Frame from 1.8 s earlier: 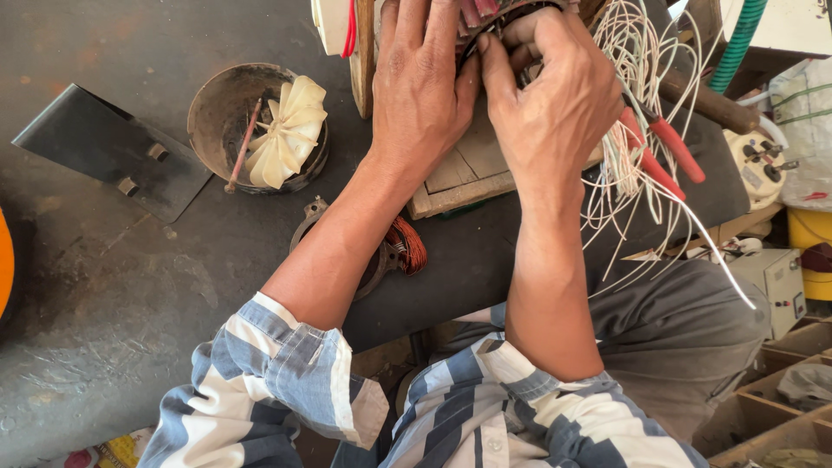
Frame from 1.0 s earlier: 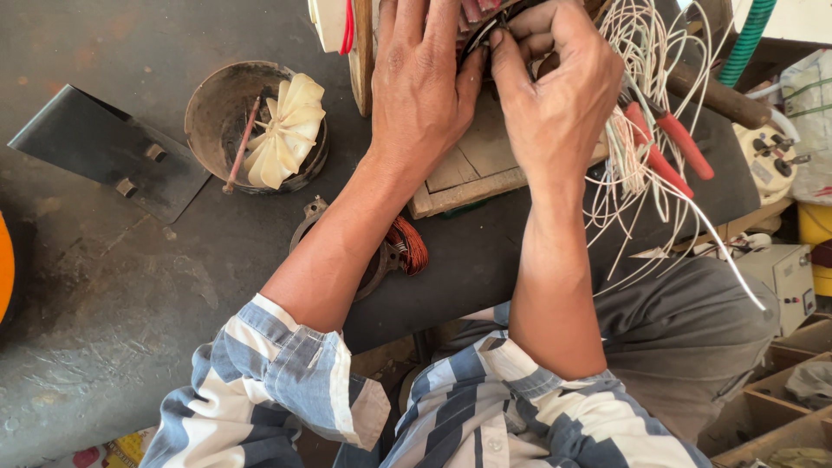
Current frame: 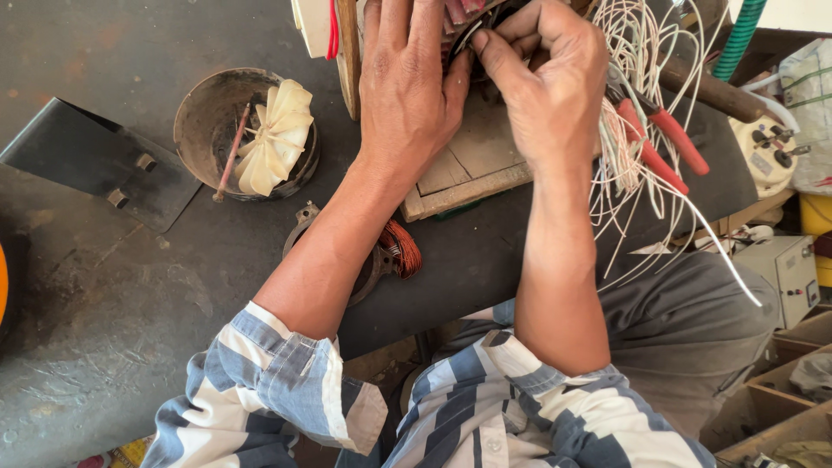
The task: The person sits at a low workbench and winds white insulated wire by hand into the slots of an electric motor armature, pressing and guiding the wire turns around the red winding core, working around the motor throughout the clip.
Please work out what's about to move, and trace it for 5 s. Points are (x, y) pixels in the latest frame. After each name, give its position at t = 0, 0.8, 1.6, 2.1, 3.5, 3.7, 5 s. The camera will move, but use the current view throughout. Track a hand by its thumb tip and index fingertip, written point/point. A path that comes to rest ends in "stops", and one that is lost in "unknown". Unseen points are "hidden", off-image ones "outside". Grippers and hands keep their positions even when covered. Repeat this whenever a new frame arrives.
short white insulated winding wire: (471, 31) (476, 33) (468, 38) (469, 35) hidden hidden (481, 45)
left hand: (456, 56)/outside (457, 55)/outside (459, 56)/outside (461, 57)/outside (480, 58)/outside (472, 54)/outside (450, 47)/outside
right hand: (481, 34)/(495, 48) (491, 48)/(497, 37) (486, 51)/(495, 36) (496, 42)/(489, 22) (503, 29)/(521, 37) (501, 35)/(518, 42) (487, 41)/(504, 43)

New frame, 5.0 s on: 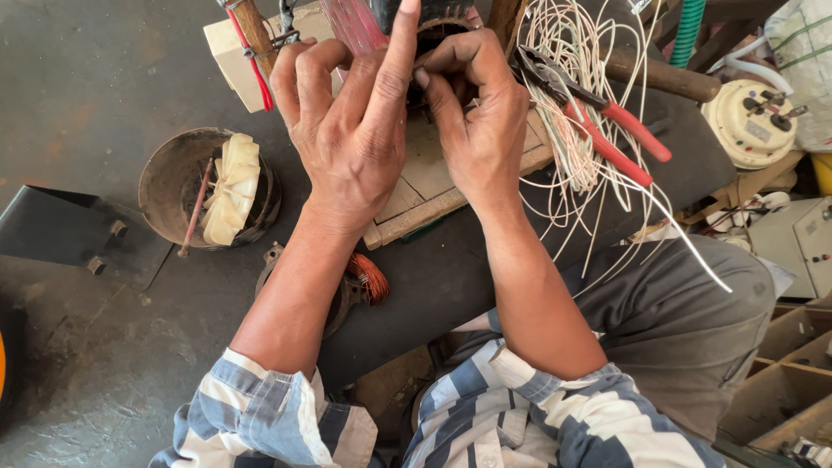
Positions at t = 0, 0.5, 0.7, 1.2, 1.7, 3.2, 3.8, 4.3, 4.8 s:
left hand: (383, 80)/(402, 11) (385, 87)/(394, 1) (383, 88)/(390, 3) (379, 89)/outside (376, 78)/outside (393, 77)/(392, 10) (385, 72)/outside (376, 85)/outside (379, 83)/outside
right hand: (423, 67)/(437, 66) (416, 84)/(424, 52) (412, 84)/(422, 44) (412, 82)/(413, 64) (401, 80)/(409, 60) (463, 138)/(460, 129) (558, 210)/(560, 201) (564, 206)/(567, 192) (512, 162)/(516, 144)

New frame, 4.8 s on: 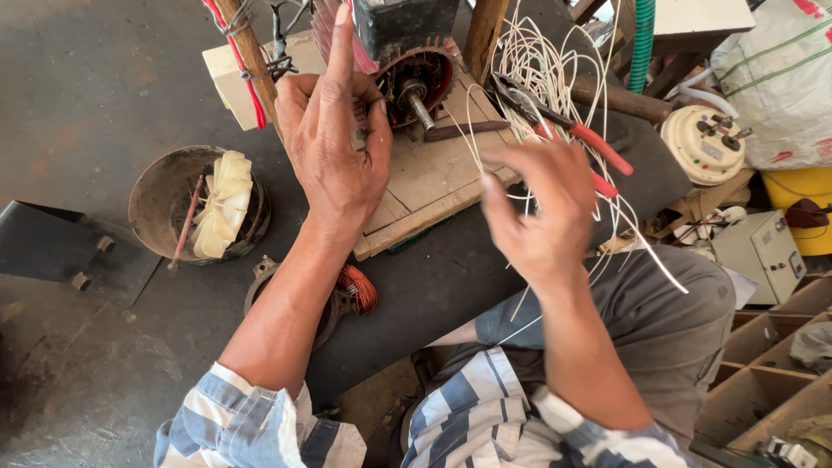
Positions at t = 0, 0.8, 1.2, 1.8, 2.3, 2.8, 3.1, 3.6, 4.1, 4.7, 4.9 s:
left hand: (366, 104)/(339, 17) (372, 107)/(346, 29) (370, 113)/(343, 37) (375, 114)/(328, 44) (375, 118)/(322, 49) (370, 116)/(325, 56) (368, 118)/(321, 50) (369, 111)/(310, 36) (363, 114)/(319, 37) (363, 114)/(327, 38) (364, 115)/(326, 38)
right hand: (491, 176)/(494, 159) (412, 99)/(407, 87) (415, 97)/(415, 73) (405, 87)/(409, 64) (422, 100)/(429, 70) (407, 97)/(423, 67) (398, 87)/(417, 62) (401, 107)/(417, 95) stops

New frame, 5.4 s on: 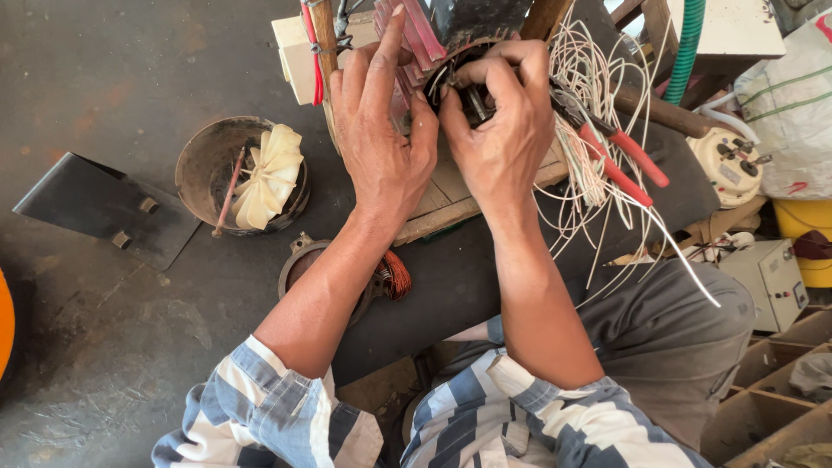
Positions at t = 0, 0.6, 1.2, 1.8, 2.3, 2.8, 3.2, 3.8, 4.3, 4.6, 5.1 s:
right hand: (447, 89)/(464, 80) (440, 86)/(460, 78) (431, 75)/(455, 73) (435, 87)/(462, 80) (445, 85)/(465, 81) (441, 82)/(461, 78) (441, 77)/(460, 72) (433, 76)/(455, 75) (441, 78)/(456, 75) (446, 74)/(458, 77) (465, 66)/(465, 71)

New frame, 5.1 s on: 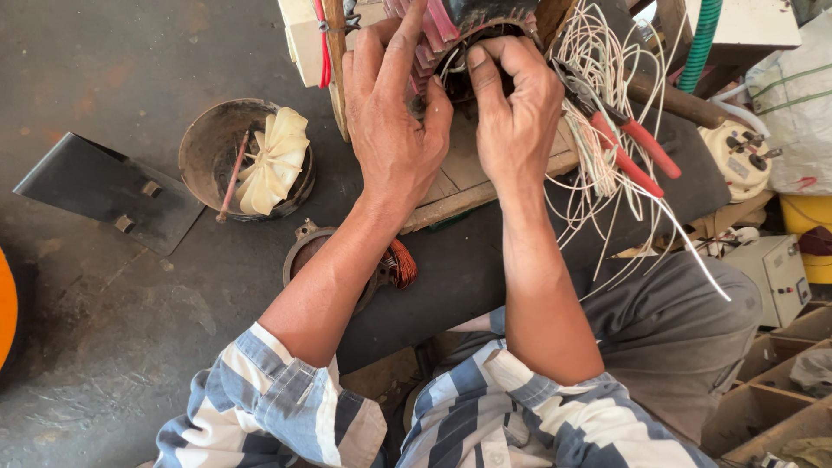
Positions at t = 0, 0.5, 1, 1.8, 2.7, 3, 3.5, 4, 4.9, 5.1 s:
right hand: (476, 49)/(476, 55) (471, 56)/(468, 67) (449, 59)/(473, 67) (473, 53)/(475, 57) (482, 51)/(481, 54) (461, 61)/(478, 62) (460, 57)/(476, 61) (470, 52)/(476, 51) (459, 77)/(479, 70) (460, 74)/(477, 66)

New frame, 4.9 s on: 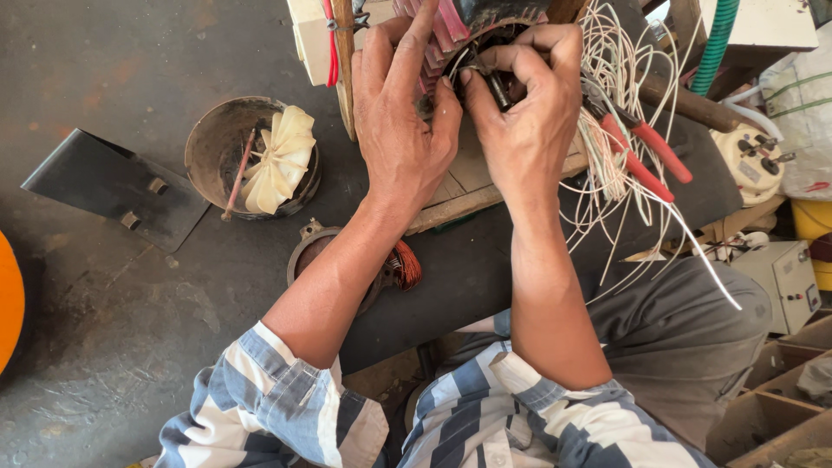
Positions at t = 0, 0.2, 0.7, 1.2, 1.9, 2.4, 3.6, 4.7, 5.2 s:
right hand: (467, 76)/(488, 70) (469, 73)/(486, 66) (486, 56)/(491, 58) (503, 36)/(512, 41) (477, 72)/(492, 70) (475, 75)/(491, 71) (475, 76)/(489, 67) (476, 75)/(490, 70) (474, 60)/(486, 62)

